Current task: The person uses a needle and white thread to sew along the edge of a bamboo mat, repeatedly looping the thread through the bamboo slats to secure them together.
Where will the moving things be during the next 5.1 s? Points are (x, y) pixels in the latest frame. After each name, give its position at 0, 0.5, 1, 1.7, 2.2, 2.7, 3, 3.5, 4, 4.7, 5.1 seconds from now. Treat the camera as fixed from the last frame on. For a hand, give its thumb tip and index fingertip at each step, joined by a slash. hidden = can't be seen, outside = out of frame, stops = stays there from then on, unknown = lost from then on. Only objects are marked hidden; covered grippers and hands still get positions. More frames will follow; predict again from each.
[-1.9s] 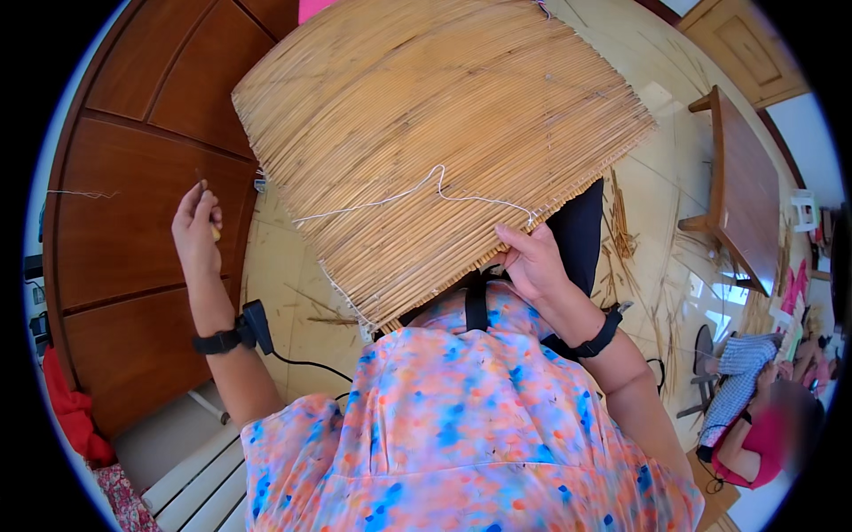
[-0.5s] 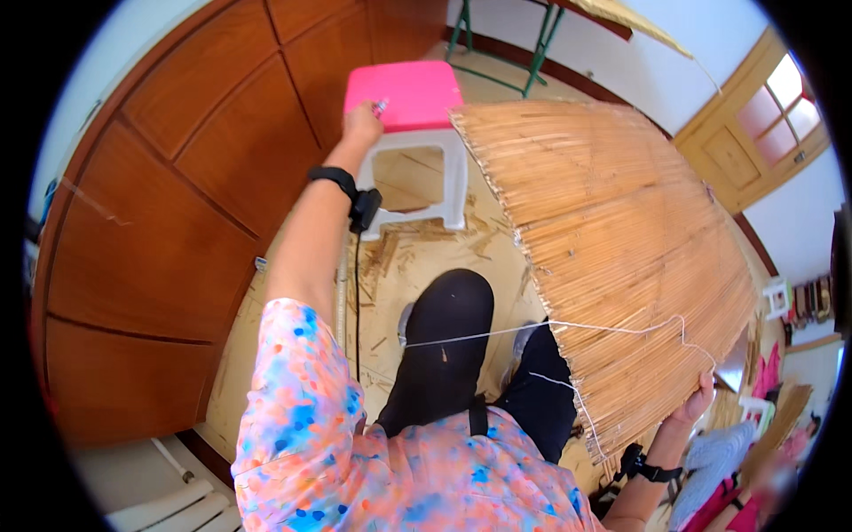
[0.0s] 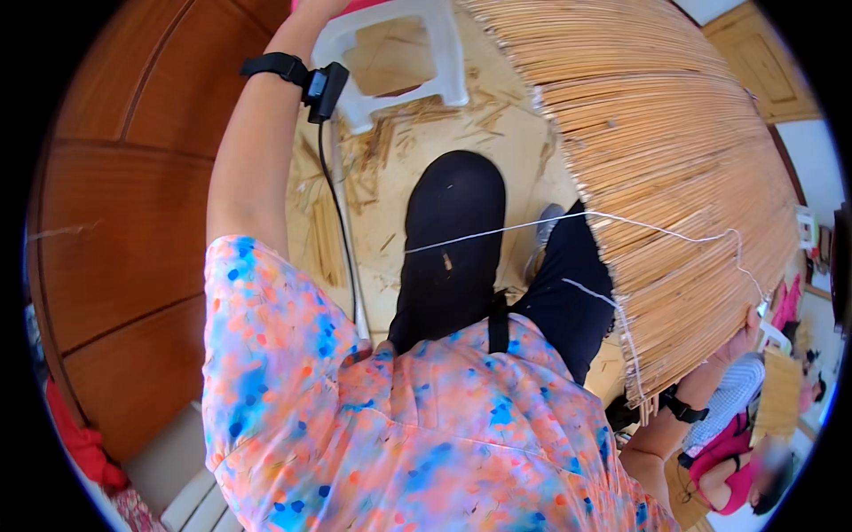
bamboo slat mat: (672, 173) (684, 140) (704, 108) (701, 119) (686, 151) (631, 217) (587, 207) (551, 189) (581, 252) (591, 244) (581, 232)
white thread: (586, 214) (586, 214) (524, 196) (548, 199) (468, 228) (453, 477) outside (352, 396) (477, 229) (482, 158) (497, 223)
left hand: outside (386, 238)/(387, 222) (412, 252)/(411, 237) (416, 244)/(415, 231) (305, 214)/(309, 207) (118, 289)/(121, 275) (146, 397)/(150, 387) (233, 482)/(242, 463) (561, 197)/(586, 221) (392, 104)/(423, 113) (303, 162)/(300, 138)
right hand: (747, 310)/(737, 282) (759, 296)/(749, 271) (768, 291)/(758, 269) (771, 298)/(764, 275) (768, 295)/(762, 271) (727, 186)/(723, 186) (642, 158)/(640, 157) (579, 177)/(578, 173) (628, 199)/(592, 148) (621, 251)/(594, 182) (653, 223)/(643, 155)

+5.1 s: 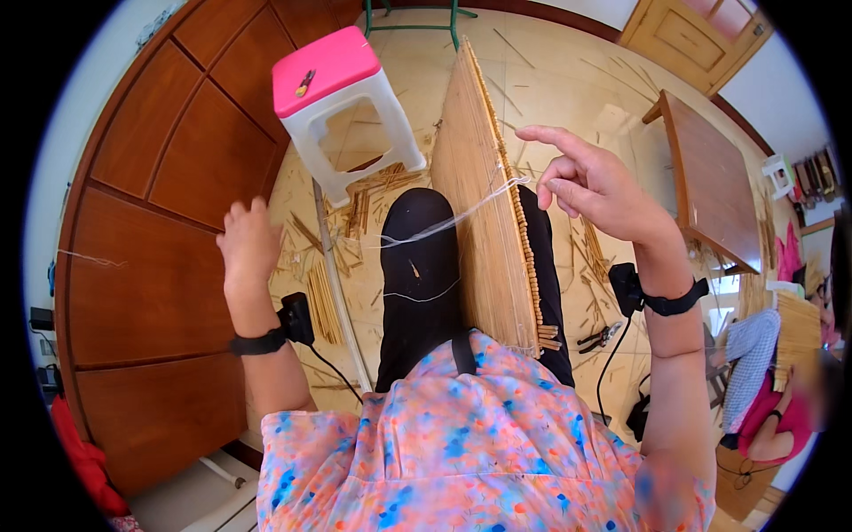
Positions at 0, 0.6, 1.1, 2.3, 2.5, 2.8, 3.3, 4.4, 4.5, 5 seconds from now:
bamboo slat mat: (486, 213) (470, 216) (461, 243) (491, 178) (490, 175) (489, 176) (519, 111) (371, 57) (431, 66) (539, 133)
sewing needle: hidden hidden hidden (520, 179) (519, 180) (489, 181) (438, 189) (321, 224) (334, 218) (537, 208)
white thread: (426, 233) (431, 206) (404, 300) (521, 183) (520, 183) (506, 182) (489, 207) (444, 161) (459, 176) (575, 209)
left hand: (279, 217)/(275, 199) (386, 220)/(389, 191) (465, 179)/(470, 172) (505, 197)/(499, 195) (501, 198)/(498, 195) (474, 197)/(474, 191) (416, 215)/(418, 207) (319, 233)/(324, 226) (330, 230)/(334, 223) (502, 226)/(517, 214)
right hand: (555, 186)/(521, 133) (549, 189)/(487, 129) (513, 178)/(448, 120) (543, 194)/(548, 188) (542, 191)/(546, 183) (539, 190)/(547, 185) (630, 142)/(640, 117) (523, 35)/outside (591, 36)/outside (685, 186)/(687, 167)

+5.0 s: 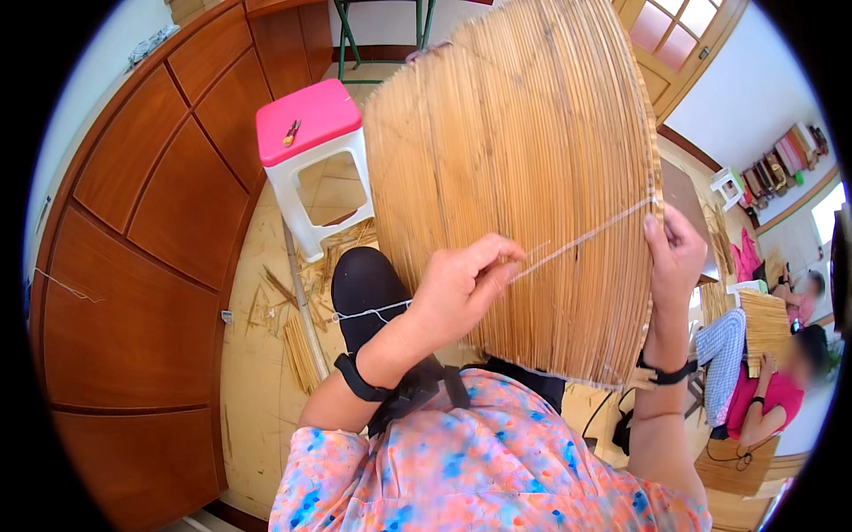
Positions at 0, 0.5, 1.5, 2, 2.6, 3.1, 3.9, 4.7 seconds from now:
bamboo slat mat: (526, 186) (497, 234) (478, 235) (482, 233) (504, 242) (473, 255) (476, 236) (532, 188)
yellow-handled thread snips: (290, 133) (290, 133) (297, 125) (295, 127) (303, 365) (308, 372) stops
sewing needle: (535, 250) (522, 229) hidden hidden hidden hidden (501, 236) (348, 265)
white thread: (566, 247) (518, 240) (441, 314) (445, 307) (467, 331) (437, 317) (369, 311) (473, 296)
left hand: (507, 267)/(518, 256) (505, 247)/(504, 248) (315, 148)/(305, 140) (288, 137)/(285, 129) (319, 380)/(308, 374) (283, 373)/(272, 373) (494, 250)/(490, 247) (347, 260)/(352, 268)
right hand: (647, 218)/(648, 202) (541, 229)/(544, 221) (535, 232)/(537, 228) (542, 239)/(546, 235) (576, 221)/(579, 220) (537, 223)/(544, 220) (517, 230)/(520, 226) (622, 212)/(625, 200)

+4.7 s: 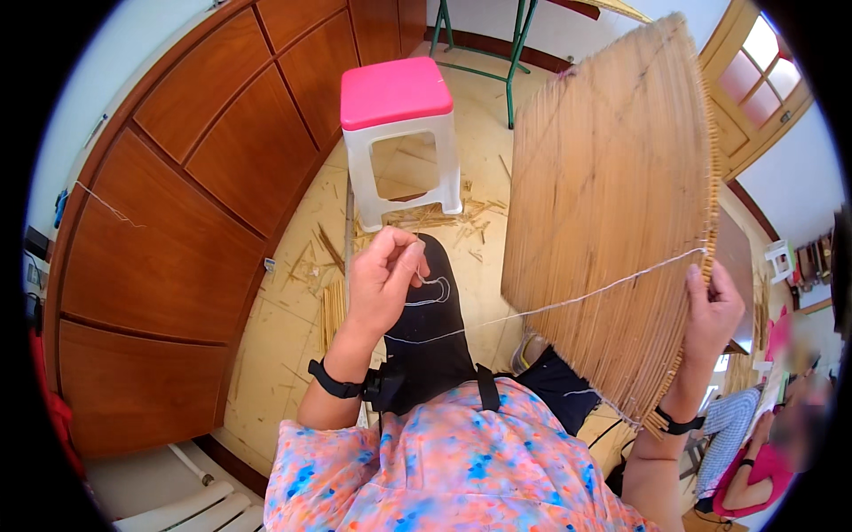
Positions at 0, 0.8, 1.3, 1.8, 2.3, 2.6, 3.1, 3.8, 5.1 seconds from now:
bamboo slat mat: (612, 219) (540, 98) (532, 177) (559, 233) (517, 255) (514, 256) (511, 250) (512, 248) (502, 246)
sewing needle: (417, 250) (429, 290) (584, 275) (607, 288) (539, 261) (547, 256) (549, 252) (547, 252) (526, 274)
white thread: (532, 313) (589, 237) (600, 276) (608, 298) (549, 250) (556, 248) (557, 247) (555, 247) (532, 271)
left hand: (417, 246)/(420, 254) (420, 309)/(420, 312) (544, 305)/(551, 293) (565, 306)/(588, 289) (514, 277)/(526, 267) (526, 269)/(536, 260) (531, 265)/(537, 259) (526, 266)/(534, 260) (501, 287)/(515, 275)
right hand: (691, 268)/(695, 256) (671, 193)/(697, 146) (634, 272)/(649, 240) (630, 295)/(638, 273) (565, 261)/(565, 247) (569, 266)/(570, 253) (569, 267)/(570, 253) (566, 271)/(568, 255) (547, 289)/(553, 268)

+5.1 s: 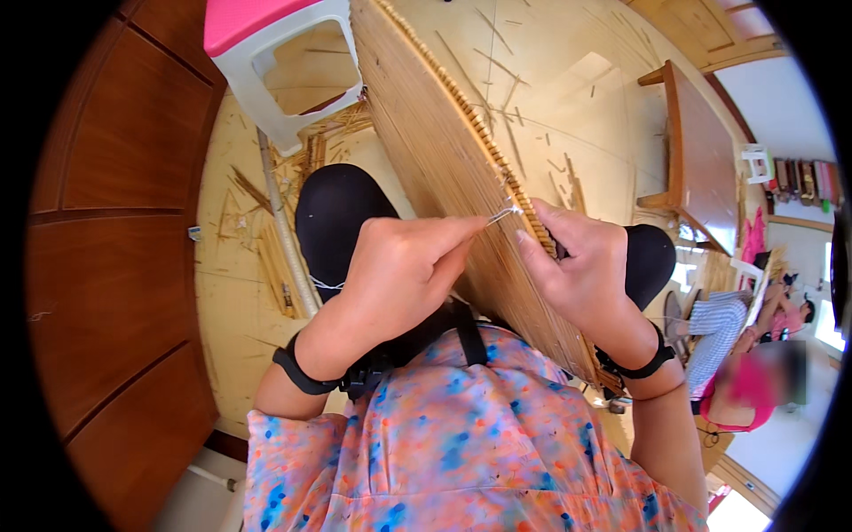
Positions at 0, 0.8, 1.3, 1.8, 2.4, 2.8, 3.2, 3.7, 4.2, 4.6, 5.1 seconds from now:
bamboo slat mat: (453, 173) (376, 223) (380, 227) (363, 228) (358, 221) (382, 214) (641, 242) hidden (192, 156) (294, 145) (400, 170)
sewing needle: (497, 217) (387, 328) hidden hidden (436, 292) (468, 246) (723, 425) hidden (589, 370) (436, 249) (382, 208)
white thread: (506, 213) (320, 316) (332, 347) (339, 353) (398, 331) (308, 343) outside hidden (381, 359) (367, 300) (360, 264)
left hand: (461, 241)/(479, 222) (368, 347)/(379, 328) (365, 360)/(376, 337) (379, 361)/(382, 340) (396, 315)/(381, 302) (427, 280)/(423, 284) (675, 431)/(691, 443) unknown
right hand: (529, 235)/(535, 201) (466, 360)/(436, 301) (476, 365)/(437, 314) (475, 369)/(434, 319) (471, 347)/(439, 299) (508, 308)/(483, 266) (699, 427)/(739, 408) unknown

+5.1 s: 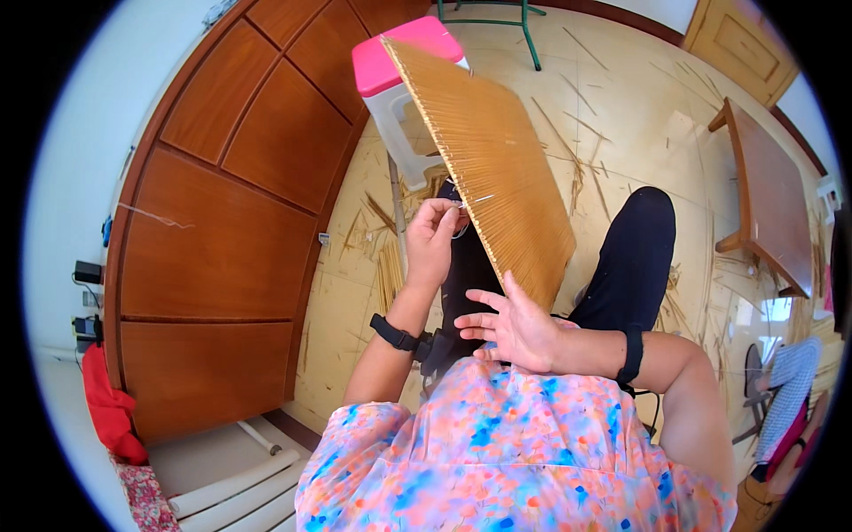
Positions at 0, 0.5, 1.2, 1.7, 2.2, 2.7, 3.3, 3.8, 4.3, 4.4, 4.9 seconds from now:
bamboo slat mat: (493, 173) (519, 190) (520, 160) (450, 134) (479, 141) (495, 161) (508, 163) (508, 164) (504, 162) (515, 163) (513, 154)
sewing needle: (481, 199) (502, 183) hidden hidden hidden hidden hidden (534, 202) hidden hidden hidden
white thread: (461, 229) (474, 222) (457, 234) (457, 234) hidden hidden hidden (541, 193) (462, 165) (449, 161) (437, 182)
left hand: (450, 207)/(455, 206) (478, 186)/(480, 191) (447, 129)/(450, 121) (371, 209)/(359, 197) (415, 224)/(410, 211) (471, 288)/(477, 278) (518, 237)/(519, 229) (488, 161)/(492, 162) unknown
right hand: (504, 274)/(468, 295) (517, 273)/(534, 222) (513, 299)/(519, 253) (528, 347)/(522, 342) (529, 236)/(519, 233) (536, 228)/(534, 226) (526, 245)/(528, 230) (524, 249)/(524, 239) (526, 243)/(526, 233) (529, 243)/(529, 233) (518, 252)/(519, 241)

